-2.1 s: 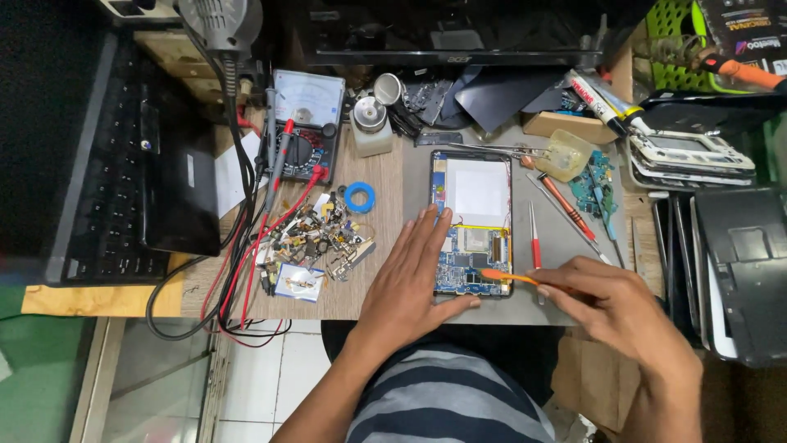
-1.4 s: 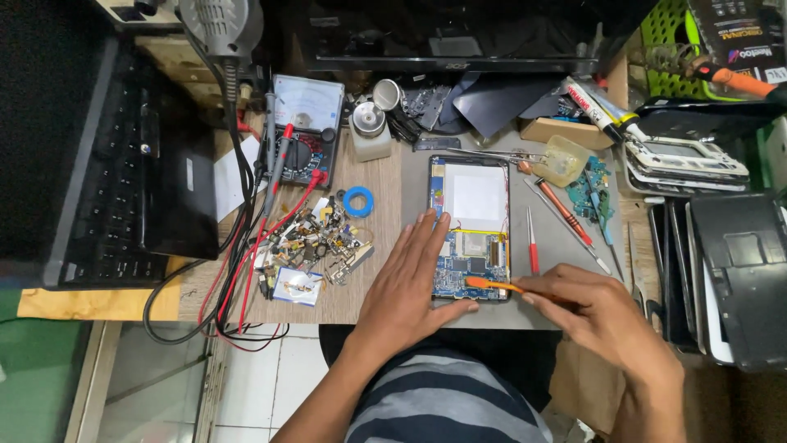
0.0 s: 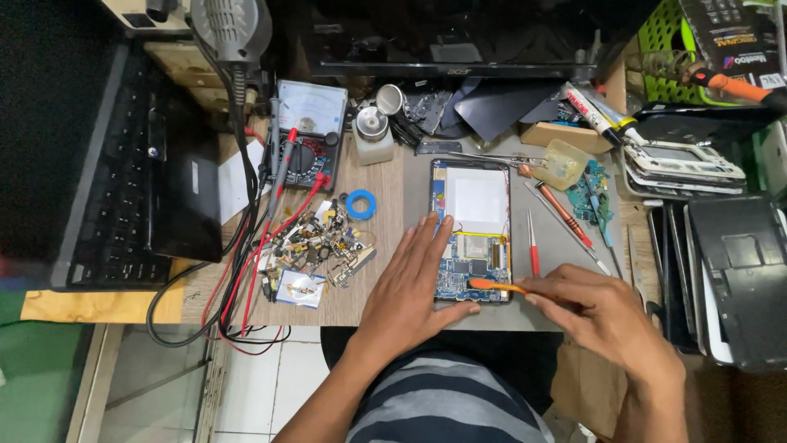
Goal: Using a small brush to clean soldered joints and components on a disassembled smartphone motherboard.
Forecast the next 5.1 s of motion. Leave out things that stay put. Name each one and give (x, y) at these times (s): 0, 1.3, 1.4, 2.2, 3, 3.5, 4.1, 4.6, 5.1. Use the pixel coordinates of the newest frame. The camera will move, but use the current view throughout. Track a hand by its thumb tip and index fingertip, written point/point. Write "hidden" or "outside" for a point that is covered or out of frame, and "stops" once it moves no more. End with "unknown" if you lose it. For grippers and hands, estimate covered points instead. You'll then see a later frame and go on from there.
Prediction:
orange toothbrush: (525, 290) (527, 294) (530, 284) (524, 285) (536, 288) (536, 285) (535, 293) (545, 289) (544, 287)
right hand: (532, 303)/(515, 285) (537, 304)/(517, 286) (541, 298)/(522, 280) (530, 298)/(516, 280) (542, 303)/(527, 283) (543, 299)/(528, 282) (542, 305)/(523, 285) (556, 303)/(539, 284) (551, 302)/(535, 281)

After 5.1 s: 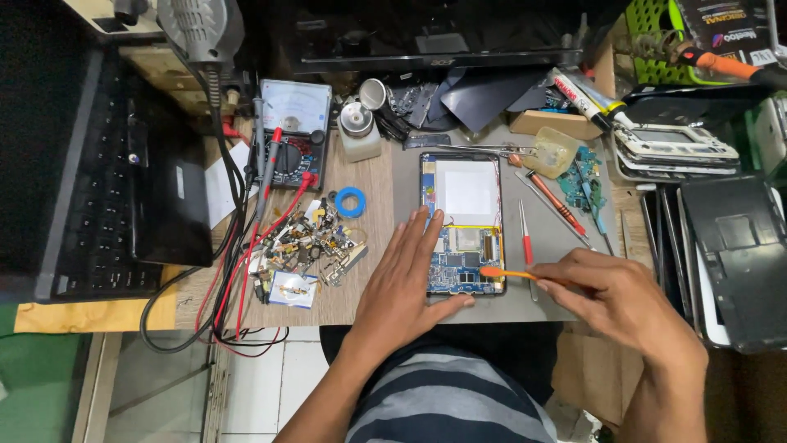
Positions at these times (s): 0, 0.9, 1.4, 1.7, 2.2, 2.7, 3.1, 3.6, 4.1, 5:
orange toothbrush: (537, 277) (536, 288) (534, 280) (536, 288) (530, 283) (529, 278) (533, 287) (523, 287) (516, 285) (519, 275)
right hand: (544, 292)/(528, 271) (546, 301)/(526, 286) (546, 296)/(528, 277) (545, 299)/(523, 285) (540, 296)/(521, 278) (540, 292)/(518, 272) (542, 299)/(523, 283) (532, 296)/(513, 284) (523, 297)/(502, 280) (530, 288)/(512, 271)

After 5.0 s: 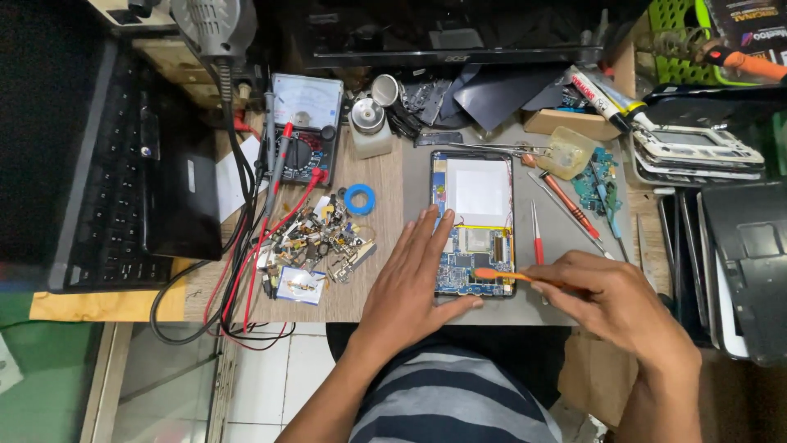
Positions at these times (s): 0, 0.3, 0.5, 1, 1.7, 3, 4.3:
orange toothbrush: (530, 278) (529, 278) (529, 290) (523, 289) (533, 278) (543, 285) (552, 289)
right hand: (541, 292)/(523, 273) (538, 290)/(521, 272) (536, 301)/(516, 286) (530, 299)/(511, 282) (542, 292)/(524, 271) (551, 298)/(533, 278) (562, 303)/(541, 280)

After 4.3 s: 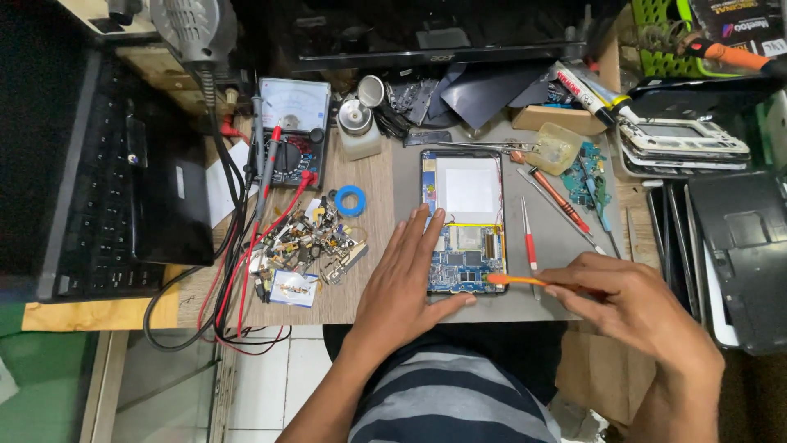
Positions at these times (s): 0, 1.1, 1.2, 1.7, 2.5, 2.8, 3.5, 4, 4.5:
orange toothbrush: (544, 284) (527, 275) (520, 285) (514, 280) (514, 283) (517, 275) (523, 287) (516, 277) (528, 276)
right hand: (553, 298)/(533, 276) (537, 289)/(516, 268) (530, 293)/(508, 278) (522, 291)/(502, 270) (523, 294)/(502, 275) (525, 288)/(505, 265) (533, 296)/(515, 283) (523, 290)/(502, 269) (537, 290)/(517, 270)

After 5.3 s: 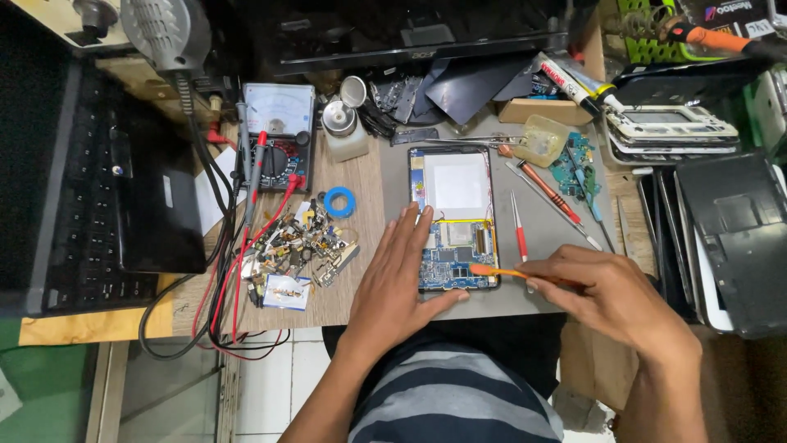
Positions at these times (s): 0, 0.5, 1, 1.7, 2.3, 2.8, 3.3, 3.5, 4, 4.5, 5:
orange toothbrush: (526, 276) (531, 286) (526, 283) (512, 275) (506, 271) (516, 270) (508, 273) (538, 273) (534, 285) stops
right hand: (535, 290)/(513, 268) (539, 298)/(516, 282) (538, 296)/(516, 277) (521, 288)/(500, 268) (513, 283)/(494, 266) (525, 283)/(506, 267) (513, 284)/(494, 265) (548, 286)/(529, 267) (542, 296)/(522, 282) stops

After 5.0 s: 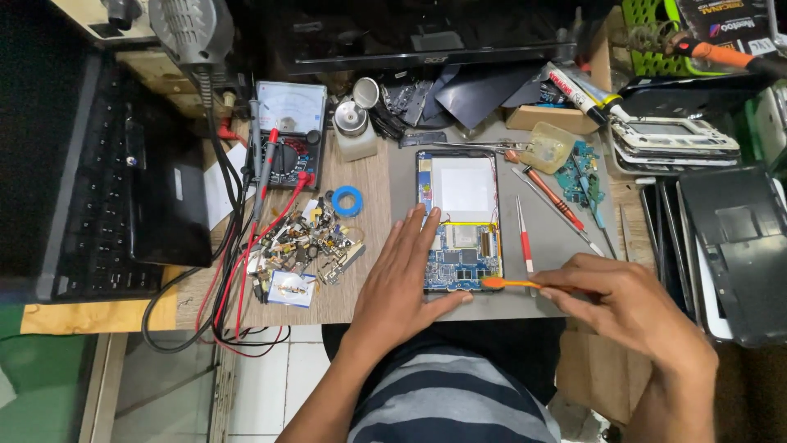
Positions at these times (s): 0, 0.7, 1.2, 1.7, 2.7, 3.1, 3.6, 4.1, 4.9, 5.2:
orange toothbrush: (539, 285) (530, 284) (514, 277) (510, 285) (525, 274) (532, 286) (532, 287) (537, 286) (519, 285) (512, 278)
right hand: (550, 298)/(529, 280) (539, 296)/(520, 281) (520, 288)/(501, 272) (517, 295)/(497, 280) (532, 289)/(512, 270) (540, 298)/(523, 283) (541, 299)/(524, 286) (548, 298)/(528, 282) (526, 294)/(509, 279) (520, 288)/(498, 272)

